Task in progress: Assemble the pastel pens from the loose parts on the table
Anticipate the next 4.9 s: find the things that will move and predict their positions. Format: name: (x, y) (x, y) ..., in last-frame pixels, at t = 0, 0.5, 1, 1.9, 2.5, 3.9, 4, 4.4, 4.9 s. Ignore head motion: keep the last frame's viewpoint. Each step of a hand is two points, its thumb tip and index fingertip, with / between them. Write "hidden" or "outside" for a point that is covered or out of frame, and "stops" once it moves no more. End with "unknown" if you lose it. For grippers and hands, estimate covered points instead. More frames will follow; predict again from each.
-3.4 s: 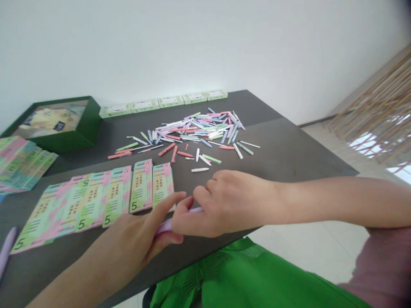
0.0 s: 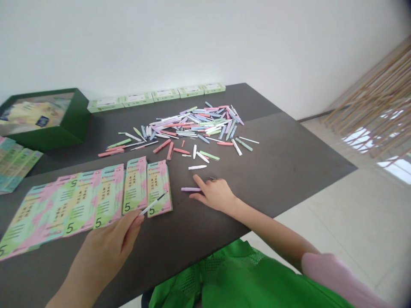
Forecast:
lilac pen front barrel: (191, 189) (191, 189) (191, 189) (191, 189) (191, 189) (190, 191) (191, 192) (193, 188) (194, 201)
lilac pen rear barrel: hidden hidden hidden (142, 246) (131, 222) hidden hidden hidden hidden
white pen refill: hidden (168, 212) (173, 207) (152, 225) (140, 185) (160, 203) (158, 204) (156, 215) (153, 219)
right hand: (191, 196)/(196, 179) (179, 209)/(181, 206) (194, 199)/(187, 200) (162, 192)/(176, 208) (135, 165)/(159, 169) (193, 197)/(193, 191) (194, 194)/(194, 190) (200, 188)/(195, 189) (202, 197)/(197, 197)

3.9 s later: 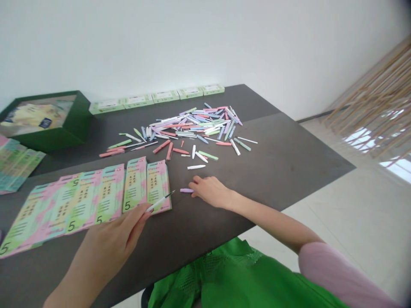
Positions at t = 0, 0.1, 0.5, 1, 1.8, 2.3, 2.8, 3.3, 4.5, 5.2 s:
lilac pen front barrel: (188, 190) (189, 191) (189, 186) (188, 197) (175, 234) (175, 234) hidden (170, 201) (146, 196) (156, 216)
lilac pen rear barrel: hidden hidden hidden hidden hidden (152, 245) (154, 239) (156, 233) (147, 230) (154, 245)
white pen refill: (159, 202) (156, 202) (153, 213) (151, 216) hidden hidden hidden hidden hidden hidden
left hand: (145, 216)/(148, 206) (142, 218)/(145, 206) (136, 227)/(145, 213) (132, 232)/(145, 219) (154, 248)/(174, 222) (178, 246)/(180, 193) unknown
right hand: (191, 196)/(192, 190) (192, 193)/(192, 189) (196, 186)/(192, 187) (198, 194)/(193, 194) (202, 226)/(185, 230) (179, 232)/(186, 236) (169, 215)/(167, 249) (167, 195)/(175, 198) (132, 209)/(142, 207) (139, 240)/(149, 236)

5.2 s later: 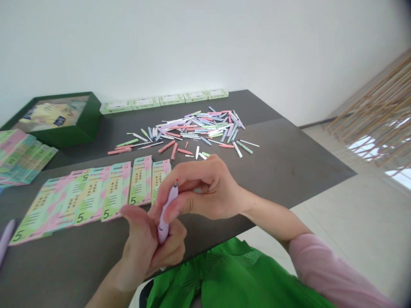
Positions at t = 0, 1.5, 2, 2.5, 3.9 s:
lilac pen front barrel: (170, 202) (178, 249) (191, 257) (180, 248) (184, 208)
lilac pen rear barrel: (162, 234) hidden (173, 275) (157, 264) (162, 215)
right hand: (156, 221)/(163, 220) (171, 275)/(176, 251) unknown

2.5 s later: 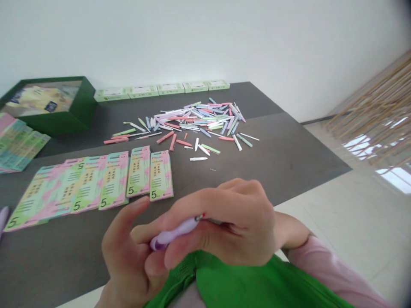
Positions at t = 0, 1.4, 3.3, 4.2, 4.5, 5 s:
lilac pen front barrel: (180, 230) (183, 196) (194, 190) (192, 188) (188, 191) (186, 199)
lilac pen rear barrel: (156, 245) (161, 202) (175, 196) (177, 193) (166, 200) (167, 212)
left hand: (171, 254)/(155, 197) (160, 194)/(165, 173) (178, 193)/(180, 169) (178, 195)/(176, 206) (186, 203)/(180, 191) (187, 215)/(187, 186)
right hand: (161, 253)/(152, 232) (194, 194)/(200, 200) (210, 193)/(219, 199) (208, 180)/(208, 180) (197, 188)/(212, 189) (199, 195)/(201, 185)

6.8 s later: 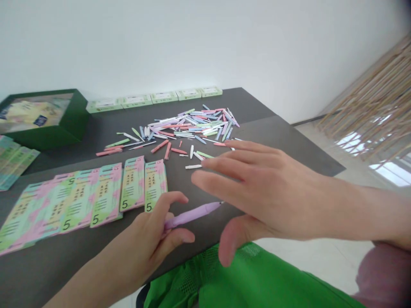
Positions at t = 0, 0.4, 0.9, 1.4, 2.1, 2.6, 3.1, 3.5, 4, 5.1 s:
lilac pen front barrel: (198, 212) (196, 207) (190, 214) (196, 234) (193, 200) (188, 205) (187, 209) (195, 209) (190, 207) (180, 214)
lilac pen rear barrel: (168, 224) (171, 225) (173, 219) (181, 245) (173, 225) (169, 216) (170, 214) (171, 213) (174, 212) hidden
left hand: (185, 223)/(184, 206) (201, 229)/(184, 198) (206, 221)/(190, 191) (220, 255)/(207, 211) (186, 207)/(180, 228) (183, 209)/(184, 199) (192, 214)/(180, 185) (185, 215)/(185, 230) (195, 213)/(188, 184) (185, 213)/(191, 201)
right hand: (197, 246)/(194, 187) (191, 235)/(228, 199) (188, 198)/(217, 203) (174, 246)/(240, 225) (202, 206)/(201, 198) (206, 195)/(203, 193) (201, 208)/(228, 216) (205, 216)/(206, 199) (197, 204)/(225, 211) (196, 202)/(203, 208)

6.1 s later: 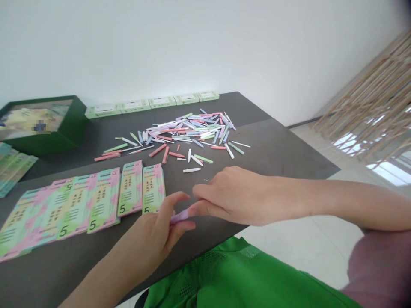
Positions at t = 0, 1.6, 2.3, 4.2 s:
lilac pen front barrel: (184, 215) (176, 210) (179, 208) hidden
right hand: (188, 214)/(208, 208) (181, 203)/(203, 198) (181, 208)/(194, 202) (180, 214)/(165, 199)

